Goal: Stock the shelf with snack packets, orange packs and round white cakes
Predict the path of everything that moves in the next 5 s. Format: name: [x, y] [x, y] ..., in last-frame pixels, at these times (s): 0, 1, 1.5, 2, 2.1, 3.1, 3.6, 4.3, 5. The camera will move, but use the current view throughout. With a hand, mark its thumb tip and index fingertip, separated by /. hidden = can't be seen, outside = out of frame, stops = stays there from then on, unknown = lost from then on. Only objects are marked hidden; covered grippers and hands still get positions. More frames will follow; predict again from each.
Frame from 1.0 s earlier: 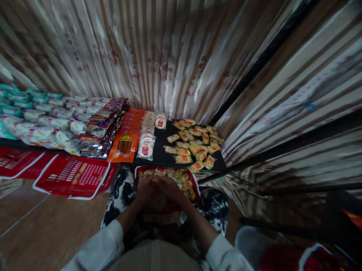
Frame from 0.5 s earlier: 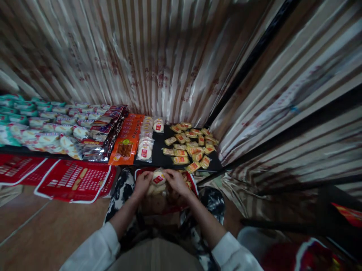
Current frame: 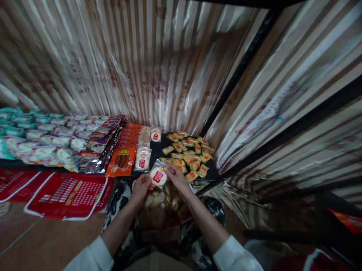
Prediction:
round white cake packet: [158, 176] [159, 140] stops
round white cake packet: hidden hidden hidden hidden hidden hidden [152, 201] [157, 179] [160, 168]
left hand: [154, 176]/[152, 176] [162, 145]/[160, 142] unknown
right hand: [164, 169]/[163, 168] [164, 141]/[163, 139] [162, 139]/[162, 139] [163, 142]/[162, 139] [165, 148]/[161, 146] [155, 202]/[149, 196] [154, 198]/[151, 199] [162, 178]/[161, 176] [166, 168]/[168, 159]

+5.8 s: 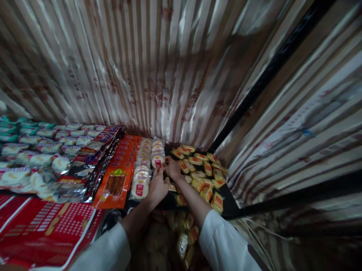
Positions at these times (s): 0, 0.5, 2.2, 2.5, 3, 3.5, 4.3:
round white cake packet: hidden hidden hidden hidden [159, 237] [160, 225] [166, 174]
right hand: [165, 164]/[164, 160] [164, 164]/[165, 164] [160, 248]/[156, 232] [161, 246]/[159, 236] [167, 236]/[163, 226] [170, 224]/[172, 211] [171, 176]/[170, 172]

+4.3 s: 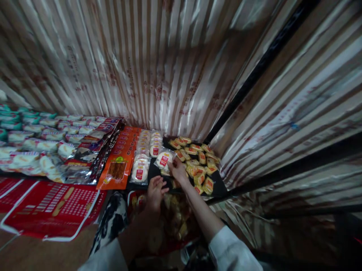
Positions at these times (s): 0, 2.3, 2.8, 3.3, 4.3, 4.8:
round white cake packet: [164, 160] [155, 156] stops
round white cake packet: hidden hidden hidden hidden [152, 211] [146, 204]
right hand: [168, 162]/[168, 159] [168, 208]/[164, 205] [156, 221]/[152, 219] [158, 230]/[155, 217] [162, 207]/[158, 207] [157, 207]/[156, 204]

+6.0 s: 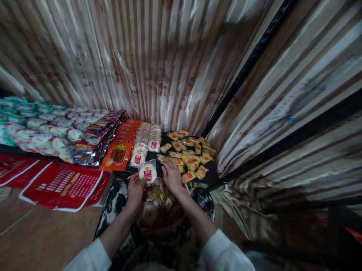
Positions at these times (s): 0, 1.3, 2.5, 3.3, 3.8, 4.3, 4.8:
round white cake packet: [148, 173] [158, 152] [154, 149] stops
round white cake packet: hidden hidden hidden [154, 208] [147, 203] [150, 190] [157, 157]
left hand: [148, 176]/[142, 175] [158, 168]/[159, 160] [150, 185]/[155, 186] [154, 222]/[155, 203] [146, 205]/[145, 198] [148, 191]/[148, 186] [153, 173]/[154, 163]
right hand: [163, 168]/[159, 163] [164, 151]/[162, 147] [158, 170]/[154, 165] unknown

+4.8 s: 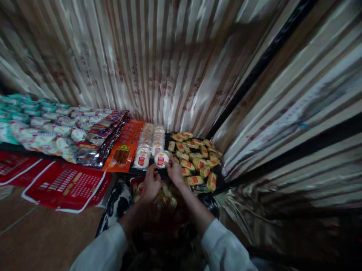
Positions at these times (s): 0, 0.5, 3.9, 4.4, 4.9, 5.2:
round white cake packet: hidden hidden [148, 185] [155, 179] [157, 163] [157, 161]
left hand: [157, 175]/[157, 166] [157, 171]/[159, 160] [143, 189]/[144, 182] unknown
right hand: [166, 163]/[166, 160] [163, 158]/[164, 157] [159, 194]/[159, 188] [164, 181]/[164, 175] [164, 161]/[163, 156] [163, 158]/[163, 153]

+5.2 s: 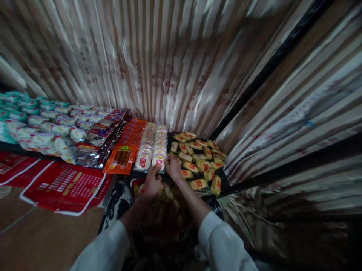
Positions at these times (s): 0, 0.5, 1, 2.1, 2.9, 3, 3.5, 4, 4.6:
round white cake packet: hidden hidden hidden [155, 201] [160, 172] [159, 170] [159, 168] [159, 163] [157, 164]
left hand: [158, 176]/[162, 169] [156, 178]/[162, 172] [147, 212]/[151, 209] [159, 207]/[152, 189] [154, 173]/[152, 168] [155, 175]/[152, 166] [154, 180]/[158, 171] [157, 175]/[157, 167] [154, 181]/[158, 174]
right hand: [166, 160]/[166, 155] [164, 166]/[162, 157] [154, 215]/[150, 210] [161, 201]/[157, 198] [164, 172]/[166, 165] [164, 170]/[165, 163] [163, 171]/[166, 159] [162, 169]/[161, 161] [161, 177]/[158, 167]

